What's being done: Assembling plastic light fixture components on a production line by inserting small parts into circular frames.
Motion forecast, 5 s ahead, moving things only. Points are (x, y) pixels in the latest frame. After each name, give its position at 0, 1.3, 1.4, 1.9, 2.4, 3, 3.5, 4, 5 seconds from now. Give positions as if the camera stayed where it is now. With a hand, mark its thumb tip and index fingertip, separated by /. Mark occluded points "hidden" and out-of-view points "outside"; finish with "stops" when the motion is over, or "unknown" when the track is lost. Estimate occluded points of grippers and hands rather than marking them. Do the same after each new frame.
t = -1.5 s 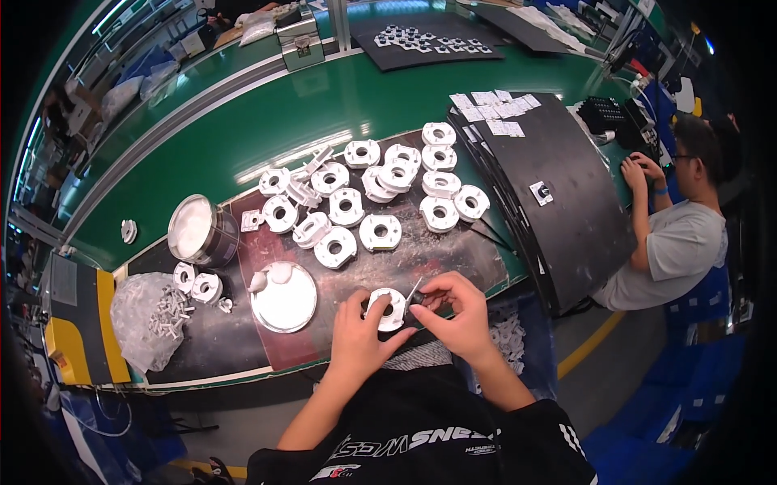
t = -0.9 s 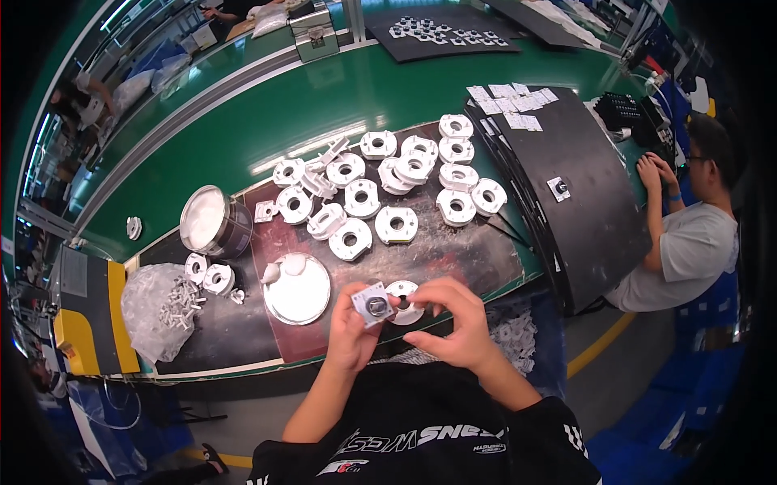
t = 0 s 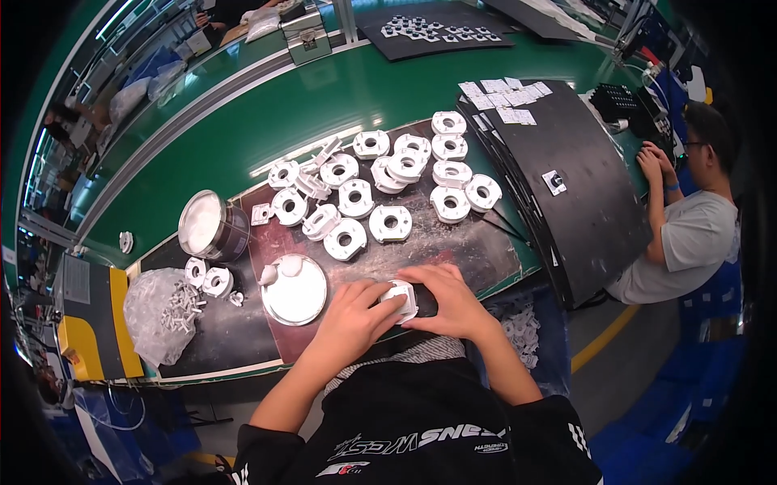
white circular plastic frame: (399, 302) (396, 302) (396, 302) (396, 303) (391, 299) (379, 300) stops
white square plate with lens: (397, 298) (394, 299) (394, 300) (395, 299) (389, 295) (373, 296) stops
white flat-headed plastic pin: hidden hidden hidden hidden hidden hidden (237, 299) (329, 305) (302, 271)
left hand: (395, 320)/(401, 299) (406, 321)/(386, 278) (406, 321)/(386, 278) (406, 321)/(388, 280) (401, 318)/(381, 280) (298, 310)/(280, 297) (241, 301)/(238, 301) (336, 320)/(330, 308) (278, 324)/(266, 321)
right hand: (407, 326)/(403, 274) (410, 317)/(406, 300) (411, 316)/(406, 301) (414, 318)/(405, 303) (413, 317)/(410, 279) (410, 308)/(407, 268) (421, 294)/(422, 262) (318, 325)/(309, 315) (314, 270)/(309, 264)

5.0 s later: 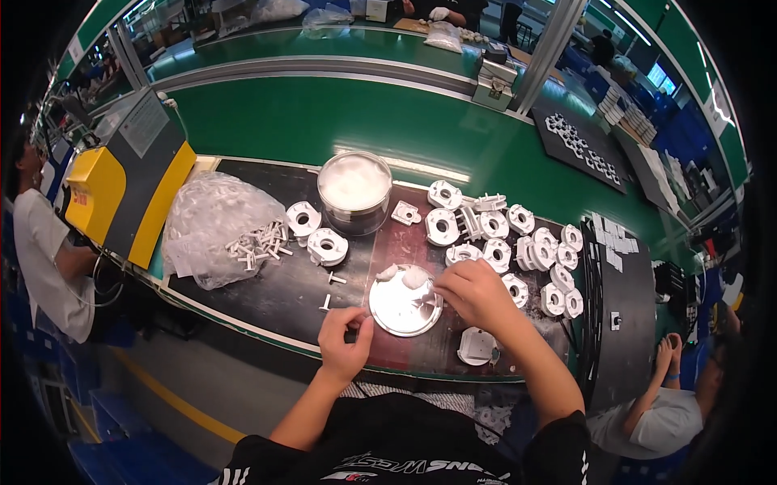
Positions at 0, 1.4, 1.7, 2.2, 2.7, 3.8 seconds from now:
white flat-headed plastic pin: (430, 289) (418, 289) (418, 285) (469, 336) (492, 358) (488, 324)
left hand: (367, 320)/(360, 311) (360, 316)/(356, 308) (360, 316)/(356, 308) (434, 361)/(437, 346) (480, 370)/(479, 364) (471, 362)/(465, 324)
right hand: (440, 294)/(441, 287) (428, 292)/(430, 288) (428, 288)/(430, 283) (467, 338)/(460, 334) (508, 349)/(495, 339) (489, 319)/(486, 320)

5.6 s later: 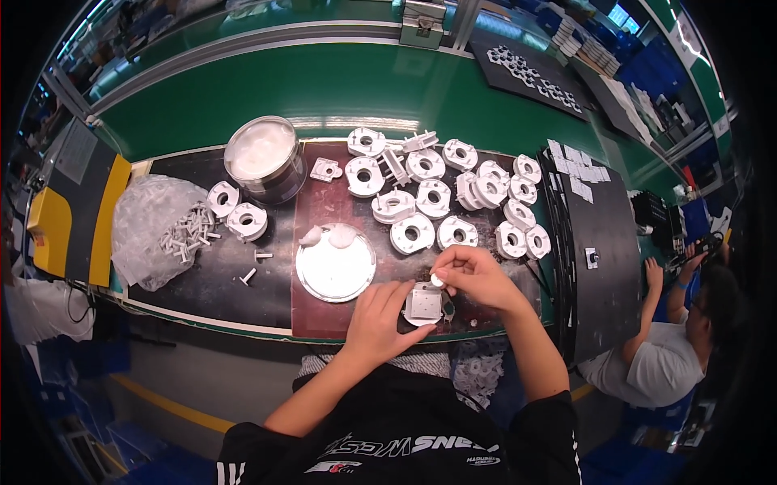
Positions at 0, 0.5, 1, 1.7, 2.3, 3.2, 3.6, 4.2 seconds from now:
white circular plastic frame: (422, 307) (422, 307) (420, 307) (426, 310) (422, 307) (206, 245) (195, 102) (225, 102)
white square plate with lens: (425, 303) (424, 304) (423, 303) (429, 306) (423, 303) (198, 241) (193, 98) (223, 96)
white flat-headed plastic pin: (437, 279) (440, 282) (429, 285) (415, 289) (425, 289) (268, 184) (224, 101) (207, 108)
left hand: (428, 325)/(412, 283) (428, 326)/(414, 283) (428, 326)/(413, 282) (413, 329)/(402, 287) (425, 325)/(408, 276) (306, 248)/(259, 189) (242, 123)/(222, 110) (196, 119)/(179, 102)

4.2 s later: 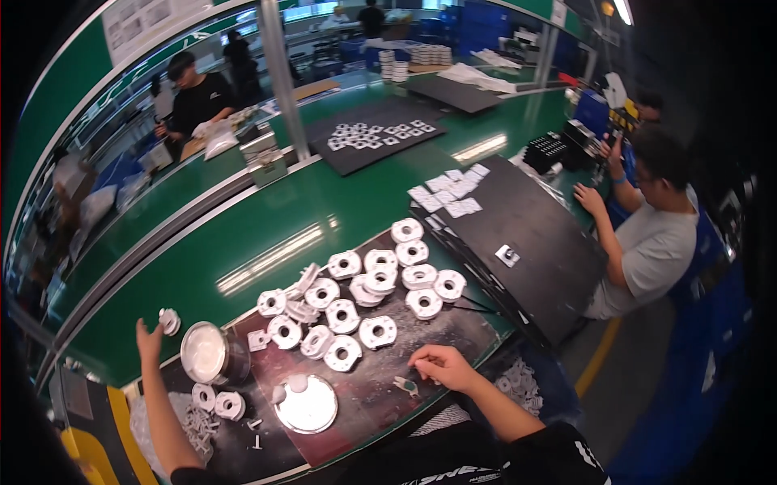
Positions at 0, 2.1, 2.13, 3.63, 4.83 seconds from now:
white circular plastic frame: (424, 303) (396, 390) (395, 390) (403, 387) (401, 380)
white square plate with lens: (507, 256) (515, 253) (513, 255) (401, 385) (402, 378)
left hand: (159, 325)/(139, 315) (412, 404)/(386, 373) (415, 401)/(384, 370) (404, 402)/(402, 380) (274, 442)/(265, 435)
right hand: (418, 365)/(411, 365) (510, 267)/(519, 239) (509, 268)/(518, 239) (412, 407)/(401, 363) (407, 389)/(400, 366)

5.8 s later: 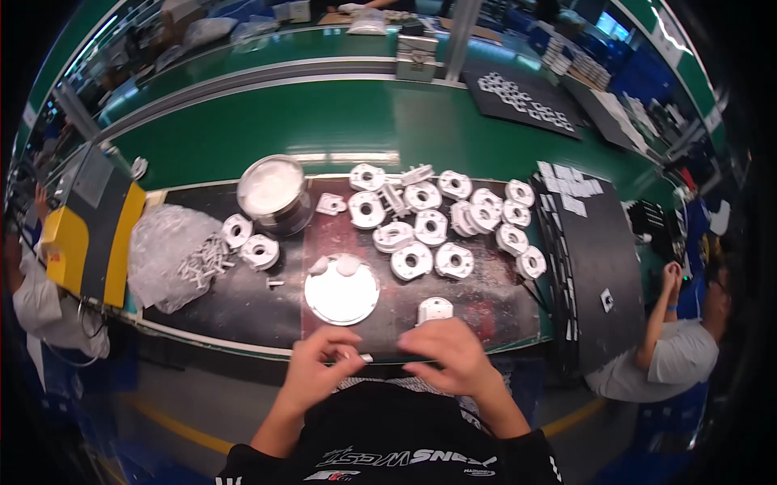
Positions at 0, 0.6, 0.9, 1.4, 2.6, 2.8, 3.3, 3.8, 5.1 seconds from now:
white flat-headed plastic pin: (364, 358) (364, 327) (348, 272) (339, 272) (402, 319) (416, 329) (453, 337) (448, 297) (450, 294)
left hand: (354, 356)/(348, 339) (355, 343)/(344, 332) (312, 323)/(307, 318) (314, 325)/(309, 319) (405, 338)/(408, 321) (416, 340)/(422, 331) (434, 351)/(434, 327) (441, 337)/(424, 292) (440, 338)/(430, 301)
right hand: (409, 365)/(409, 345) (391, 328)/(384, 321) (368, 276)/(361, 262) (364, 280)/(356, 268) (412, 329)/(419, 320) (437, 328)/(442, 319) (453, 329)/(456, 317) (450, 293)/(457, 283) (449, 291)/(458, 279)

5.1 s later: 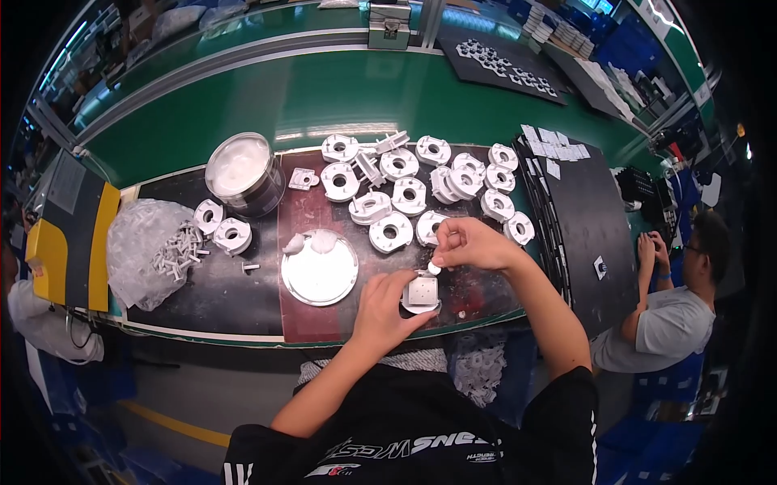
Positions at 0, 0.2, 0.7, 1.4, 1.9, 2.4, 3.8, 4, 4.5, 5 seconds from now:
white circular plastic frame: (421, 296) (420, 296) (420, 295) (420, 296) (420, 297) (420, 295) (202, 140) (195, 150) (165, 151) (165, 151)
white square plate with lens: (422, 291) (422, 291) (422, 290) (422, 291) (422, 292) (421, 291) (201, 137) (192, 146) (162, 148) (162, 148)
white flat-headed plastic pin: (435, 267) (432, 269) (430, 263) (428, 267) (426, 270) (426, 273) (199, 129) (190, 137) (163, 139) (163, 139)
white circular plastic frame: (232, 235) (232, 235) (232, 235) (232, 235) (232, 235) (232, 235) (232, 235) (232, 235) (241, 236) (262, 266)
left hand: (428, 313)/(414, 275) (428, 313)/(414, 274) (429, 313)/(415, 275) (430, 314)/(415, 277) (429, 314)/(415, 276) (428, 314)/(410, 273) (219, 145)/(192, 133) (202, 151)/(176, 142) (233, 253)/(255, 230) (268, 292)/(238, 241)
right hand: (435, 263)/(443, 250) (434, 264)/(442, 250) (431, 260)/(440, 245) (430, 266)/(439, 250) (429, 266)/(443, 253) (425, 271)/(435, 257) (462, 285)/(465, 293) (458, 285)/(463, 293) (461, 287)/(465, 293) (456, 291)/(458, 295)

